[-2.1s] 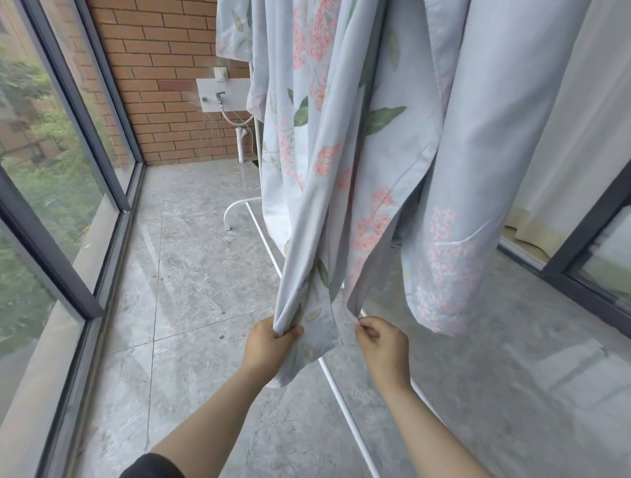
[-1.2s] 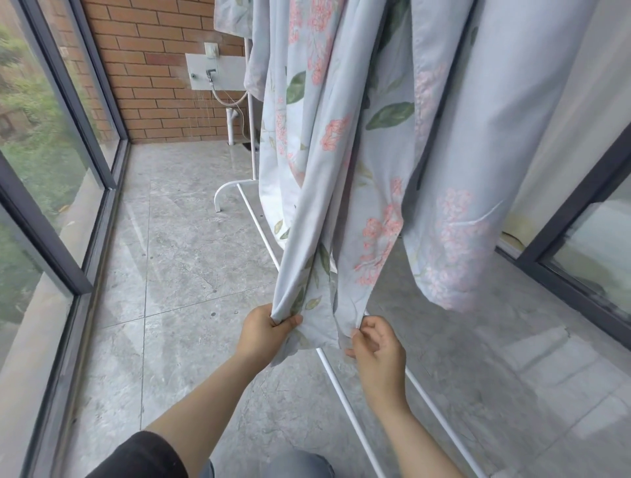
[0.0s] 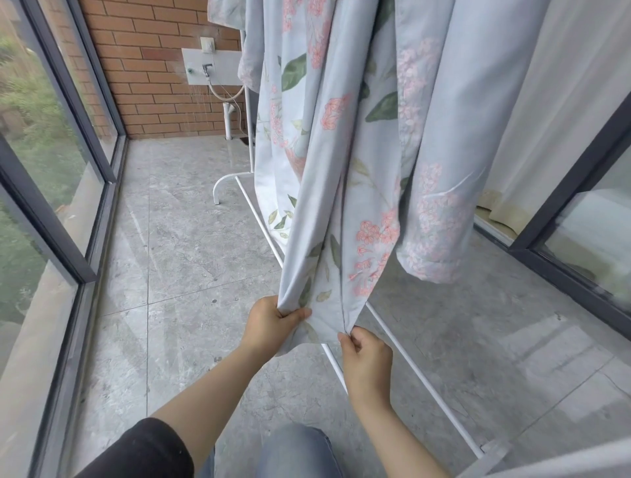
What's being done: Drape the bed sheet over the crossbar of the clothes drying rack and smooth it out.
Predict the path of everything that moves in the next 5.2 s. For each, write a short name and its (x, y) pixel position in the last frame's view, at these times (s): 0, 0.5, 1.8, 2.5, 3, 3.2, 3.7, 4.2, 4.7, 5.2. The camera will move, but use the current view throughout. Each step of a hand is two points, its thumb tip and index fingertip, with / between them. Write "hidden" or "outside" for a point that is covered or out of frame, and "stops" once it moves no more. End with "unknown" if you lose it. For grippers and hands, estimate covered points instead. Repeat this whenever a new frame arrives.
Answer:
pale blue floral bed sheet: (370, 118) (392, 128) outside stops
left hand: (308, 311)/(292, 322) (298, 317)/(287, 308) unknown

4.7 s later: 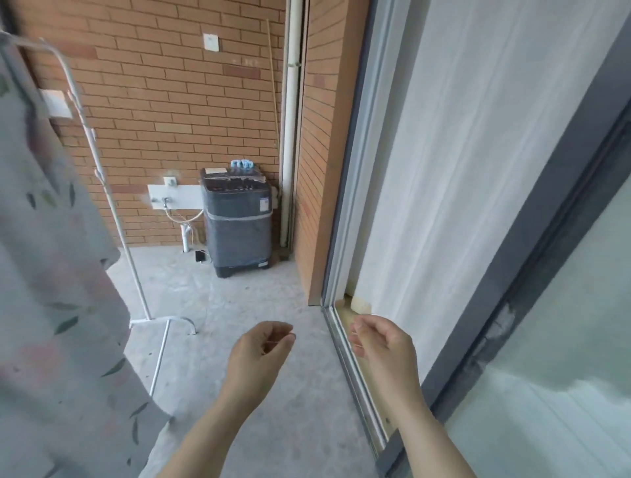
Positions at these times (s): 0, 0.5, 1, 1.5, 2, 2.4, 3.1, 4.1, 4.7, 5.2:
pale blue floral bed sheet: (54, 306) (54, 306) (54, 306) (54, 306) (54, 306) (54, 306) (54, 306) (54, 306) (60, 78) (63, 80)
left hand: (290, 334)/(292, 328) (261, 241)/(261, 238) (224, 204)/(223, 202) (179, 180)/(178, 178) (137, 151)/(135, 149) (83, 110)/(77, 108) (64, 68)/(60, 62) (25, 70)/(25, 64) (31, 47)/(27, 53) (21, 22)/(22, 33)
right hand: (359, 323)/(354, 317) (295, 225)/(292, 224) (247, 189)/(245, 189) (197, 166)/(194, 165) (141, 130)/(138, 130) (85, 85)/(79, 83) (70, 25)/(65, 21) (11, 29)/(11, 23) (14, 34)/(16, 30) outside

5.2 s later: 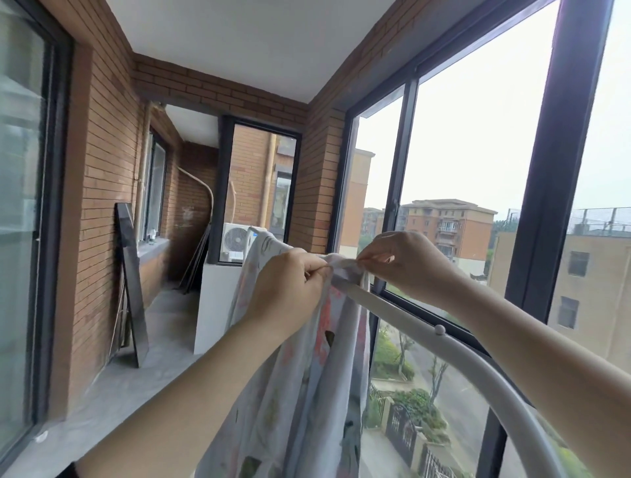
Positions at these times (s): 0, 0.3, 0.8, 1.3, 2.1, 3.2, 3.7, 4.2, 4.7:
pale blue floral bed sheet: (301, 370) (311, 378) (321, 392) (341, 409) (393, 458) outside outside outside outside
left hand: (327, 263)/(326, 278) (349, 295)/(350, 299) (365, 313)/(353, 322) (370, 307)/(366, 314) (425, 349)/(393, 329) (463, 355)/(465, 353) (441, 451)/(435, 451) outside outside
right hand: (363, 259)/(355, 262) (382, 278)/(376, 281) (393, 294)/(389, 306) (407, 280)/(404, 291) (470, 322)/(442, 327) (493, 409)/(489, 397) (490, 377)/(483, 376) (570, 453)/(562, 452) outside

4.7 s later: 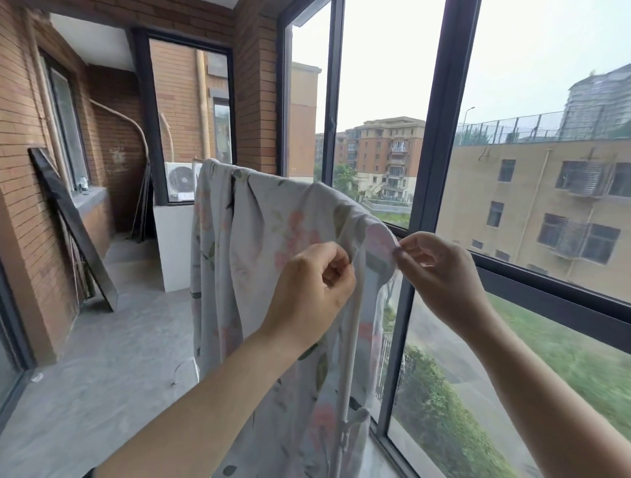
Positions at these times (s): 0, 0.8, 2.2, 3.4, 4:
pale blue floral bed sheet: (286, 315) (321, 328) (301, 339) (300, 341) (305, 336)
left hand: (349, 265)/(348, 272) (331, 307)/(332, 312) (320, 361)/(317, 393) (328, 378)/(332, 408) (318, 349)/(317, 375)
right hand: (395, 251)/(392, 255) (402, 277)/(399, 280) (385, 332)/(390, 347) (393, 299)/(390, 303) (398, 329)/(395, 338)

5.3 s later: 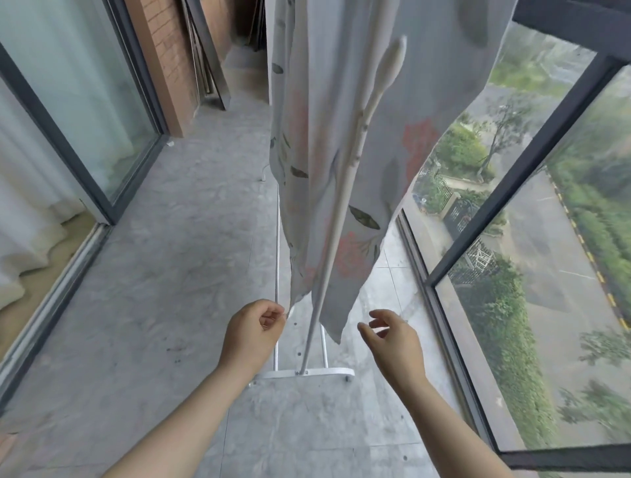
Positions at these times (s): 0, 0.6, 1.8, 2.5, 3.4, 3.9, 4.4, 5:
pale blue floral bed sheet: (360, 138) (331, 235) (332, 225) (324, 238) (320, 255) (322, 261) (313, 272) (312, 271)
left hand: (281, 316)/(284, 315) (283, 340)/(284, 340) (295, 316)/(297, 300) (279, 331)/(280, 329) (289, 354)/(287, 351) (296, 360)/(295, 365) (297, 372)/(296, 376) (298, 375)/(298, 379)
right hand: (361, 323)/(369, 313) (327, 341)/(331, 337) (334, 355)/(332, 360) (334, 354)/(332, 360) (320, 373)/(319, 382) (319, 374)/(319, 378) (312, 379)/(311, 384) (310, 380)/(309, 384)

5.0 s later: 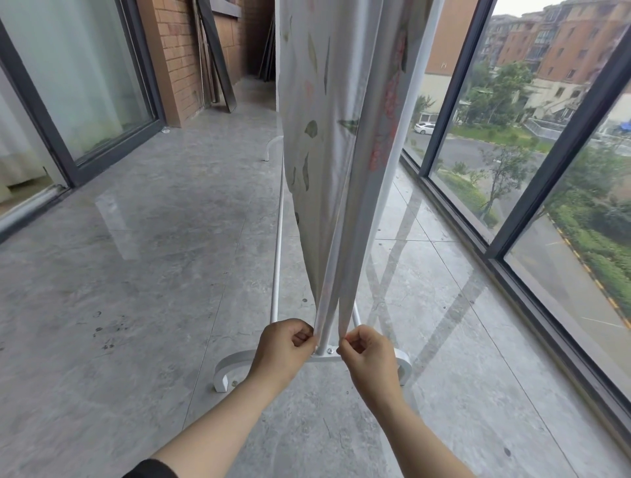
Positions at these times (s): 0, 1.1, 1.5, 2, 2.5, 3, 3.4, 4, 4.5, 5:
left hand: (317, 338)/(318, 342) (315, 275)/(318, 271) outside unknown
right hand: (343, 345)/(343, 352) (363, 281)/(357, 270) outside unknown

